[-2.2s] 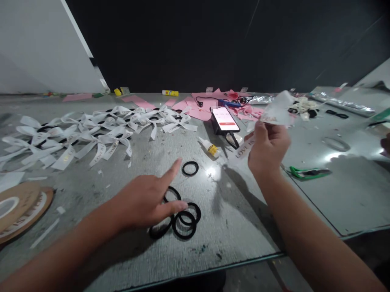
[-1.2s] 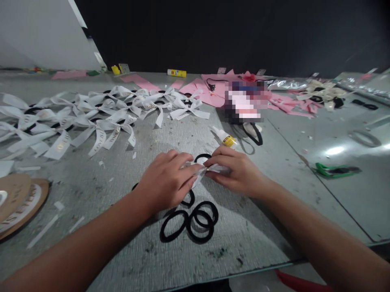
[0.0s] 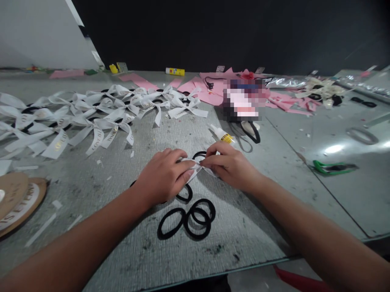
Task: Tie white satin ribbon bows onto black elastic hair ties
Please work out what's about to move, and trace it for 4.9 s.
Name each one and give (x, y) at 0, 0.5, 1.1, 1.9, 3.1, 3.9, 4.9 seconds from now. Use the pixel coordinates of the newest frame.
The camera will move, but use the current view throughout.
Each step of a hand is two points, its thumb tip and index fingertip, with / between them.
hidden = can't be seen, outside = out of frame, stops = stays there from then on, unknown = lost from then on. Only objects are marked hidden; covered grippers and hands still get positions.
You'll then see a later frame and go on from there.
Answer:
white satin ribbon bow: (198, 166) (197, 165) (190, 166) (184, 163) hidden (105, 106) (118, 130)
black elastic hair tie: (200, 158) (201, 159) (196, 159) (191, 158) hidden hidden hidden
left hand: (193, 172)/(195, 165) (182, 160)/(186, 149) (172, 162)/(181, 153) (165, 163)/(176, 154) (176, 185)/(185, 181) (102, 117)/(115, 121) (121, 117)/(117, 130)
right hand: (209, 161)/(201, 167) (211, 157)/(204, 155) (203, 169)/(197, 161) (200, 163)/(197, 162) (145, 124)/(147, 125) (121, 109)/(126, 112) (116, 109)/(121, 111)

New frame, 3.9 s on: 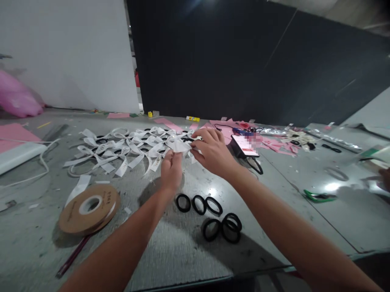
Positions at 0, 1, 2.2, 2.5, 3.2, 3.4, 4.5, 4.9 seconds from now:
white satin ribbon bow: (181, 146) (184, 159) stops
left hand: (178, 151)/(181, 153) (187, 152)/(183, 159) (188, 166)/(186, 167) unknown
right hand: (192, 148)/(191, 149) (187, 148)/(184, 148) (183, 156)/(183, 158) (184, 155)/(184, 158) (186, 155)/(182, 152) (192, 147)/(190, 149) (221, 170)/(218, 174) (220, 171)/(212, 173)

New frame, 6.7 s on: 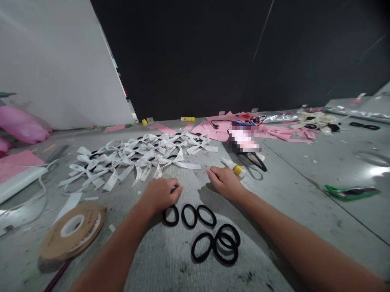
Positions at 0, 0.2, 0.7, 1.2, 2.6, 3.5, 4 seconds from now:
black elastic hair tie: (171, 215) (171, 215) (171, 215) (171, 215) (175, 195) (182, 201) (185, 204)
black elastic hair tie: (207, 216) (207, 216) (207, 216) (207, 216) (207, 210) (203, 197) (202, 191)
left hand: (180, 188)/(178, 190) (182, 192)/(177, 194) (183, 191)/(176, 195) (186, 193)/(178, 196) (178, 188)/(176, 192) (193, 195)/(181, 200) (191, 192)/(182, 199)
right hand: (207, 171)/(216, 182) (206, 174)/(218, 181) (204, 177)/(205, 179) (205, 178)/(203, 179) (203, 204)/(205, 207) (201, 190)/(204, 193) (201, 186)/(198, 188)

